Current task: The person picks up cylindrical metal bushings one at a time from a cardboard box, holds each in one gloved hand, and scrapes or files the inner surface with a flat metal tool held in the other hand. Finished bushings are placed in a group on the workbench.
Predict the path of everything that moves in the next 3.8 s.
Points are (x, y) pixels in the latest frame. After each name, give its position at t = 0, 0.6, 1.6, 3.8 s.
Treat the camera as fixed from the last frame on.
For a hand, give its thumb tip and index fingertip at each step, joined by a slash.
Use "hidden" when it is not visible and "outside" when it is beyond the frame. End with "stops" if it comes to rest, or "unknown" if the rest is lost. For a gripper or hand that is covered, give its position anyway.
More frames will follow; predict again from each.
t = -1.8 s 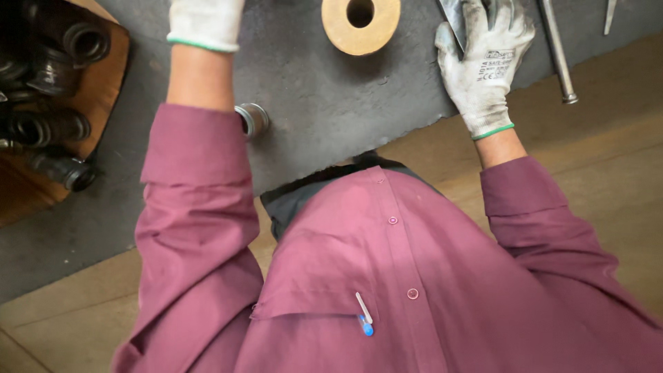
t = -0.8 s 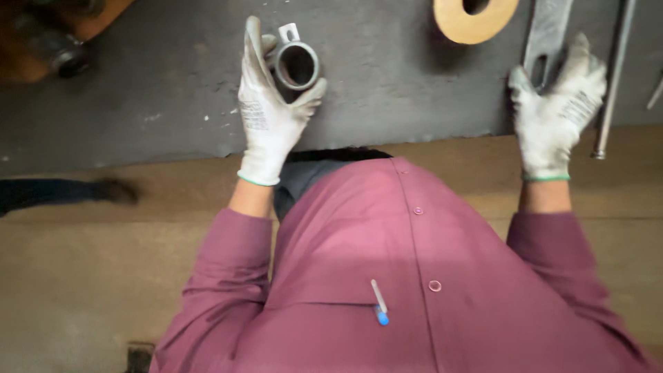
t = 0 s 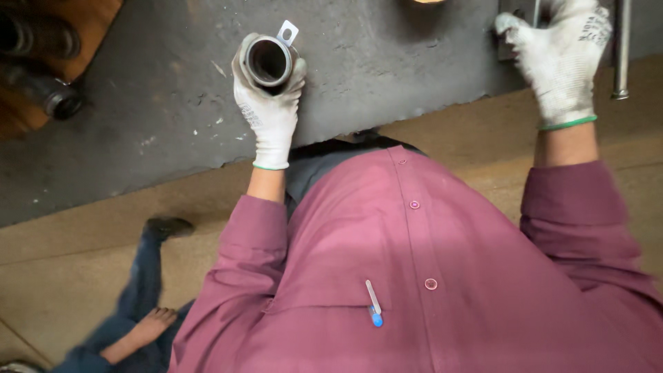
flat metal bar tool: (521, 16) (574, 59) (443, 22) (414, 14)
metal bushing with tab: (268, 62) (367, 5) (369, 10) (369, 15)
left hand: (303, 67)/(255, 37) (380, 26)/outside (393, 16)/outside (387, 19)/outside
right hand: (512, 9)/(521, 0) (551, 87)/(567, 49) (434, 51)/outside (421, 55)/(426, 6)

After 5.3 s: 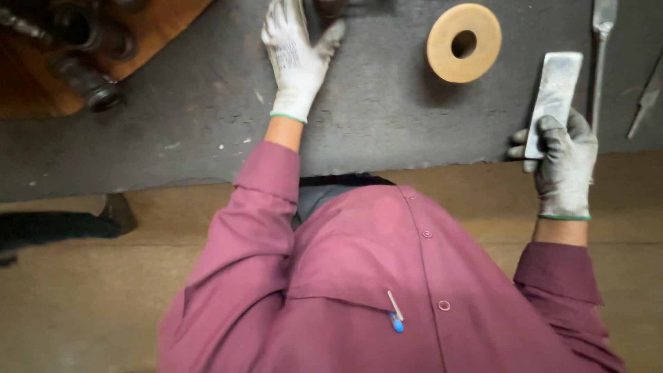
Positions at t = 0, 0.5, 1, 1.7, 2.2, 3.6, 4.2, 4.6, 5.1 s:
flat metal bar tool: (553, 104) (577, 93) (566, 99) (556, 109) (521, 124) (442, 93) (451, 88) (519, 100) (524, 112)
metal bushing with tab: hidden hidden (249, 29) (300, 114) (292, 112) (391, 78) (394, 73) (413, 79) (401, 97)
right hand: (548, 120)/(544, 115) (567, 115)/(566, 118) (557, 118)/(554, 118) (552, 122)/(551, 127) (515, 144)/(508, 136) (442, 128)/(455, 91) (451, 112)/(463, 80) (500, 123)/(506, 107) (515, 128)/(511, 124)

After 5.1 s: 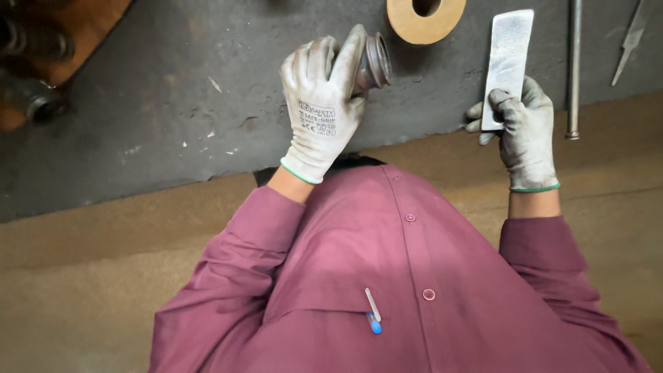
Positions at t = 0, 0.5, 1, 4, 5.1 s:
flat metal bar tool: (508, 68) (507, 70) (508, 69) (526, 58) (522, 55)
left hand: (354, 86)/(357, 27) (372, 99)/(352, 16) (383, 103)/(378, 32) unknown
right hand: (498, 88)/(494, 84) (500, 91)/(493, 86) (499, 89)/(493, 85) (524, 72)/(521, 61) (519, 76)/(508, 74)

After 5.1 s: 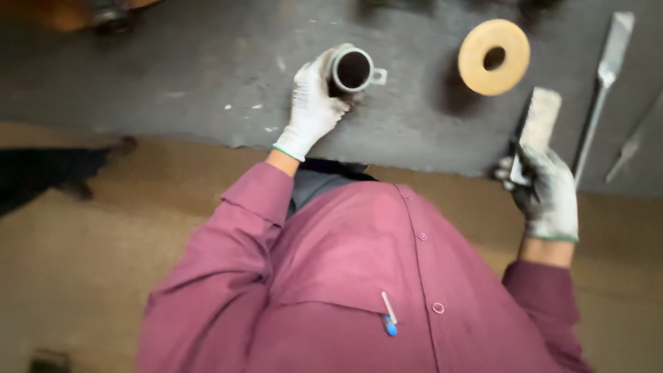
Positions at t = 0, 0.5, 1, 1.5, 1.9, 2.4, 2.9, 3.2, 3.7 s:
flat metal bar tool: (536, 133) (527, 138) (530, 132) (490, 90) (492, 94) (480, 97) (480, 100) (469, 91) (469, 83)
metal bushing with tab: (350, 72) (428, 63) (432, 65) (437, 70) (433, 72) (427, 71) stops
left hand: (363, 94)/(347, 52) (434, 88)/(430, 42) (438, 87)/(437, 43) (444, 87)/(429, 49) (440, 90)/(421, 41) (439, 87)/(417, 44) (432, 92)/(413, 47) (434, 87)/(413, 48) (435, 87)/(419, 46)
right hand: (529, 148)/(519, 144) (517, 153)/(511, 146) (507, 156)/(518, 134) (485, 125)/(502, 95) (481, 125)/(504, 87) (471, 126)/(496, 91) (469, 131)/(496, 95) (467, 127)/(491, 85) (473, 121)/(492, 89)

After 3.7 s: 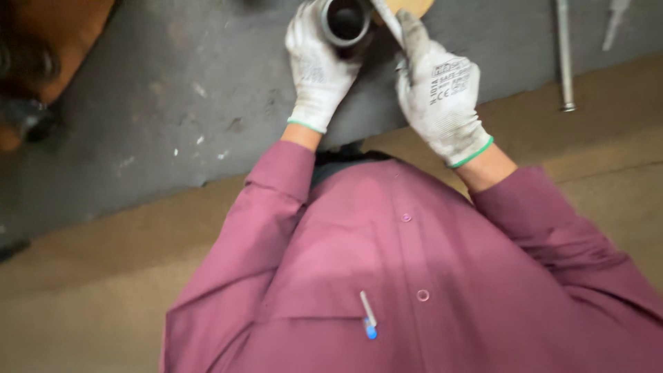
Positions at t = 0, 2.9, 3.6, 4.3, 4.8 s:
flat metal bar tool: (386, 18) (532, 11) (530, 21) (526, 33) (526, 46)
metal bushing with tab: hidden (70, 58) (255, 99) (293, 99) (329, 53)
left hand: (368, 34)/outside (84, 53)/(62, 67) (255, 104)/(221, 89) (320, 108)/(280, 73) (352, 74)/(326, 25)
right hand: (412, 58)/(413, 13) (530, 37)/(522, 50) (522, 37)/(523, 62) (520, 43)/(519, 58) (521, 61)/(510, 50)

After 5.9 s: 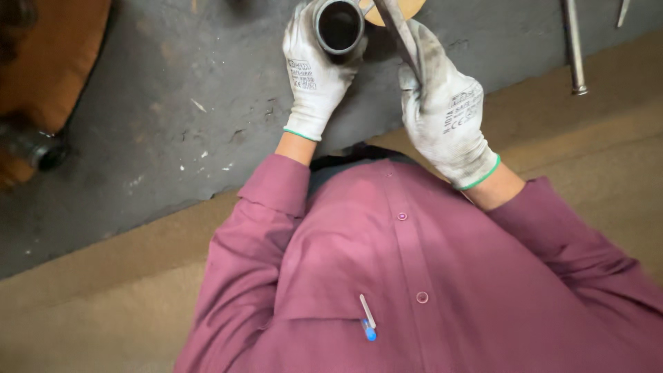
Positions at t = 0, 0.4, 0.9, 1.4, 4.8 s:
flat metal bar tool: (399, 31) (375, 12) (373, 10) (375, 14) (524, 10)
metal bushing with tab: (33, 147) (33, 147) (33, 147) (33, 147) (226, 72)
left hand: (362, 38)/(325, 1) (359, 39)/outside (357, 37)/(324, 2) (358, 36)/outside (216, 69)/(192, 57)
right hand: (410, 61)/(421, 19) (396, 72)/(395, 22) (395, 66)/(402, 16) (397, 66)/(401, 14) (525, 41)/(519, 43)

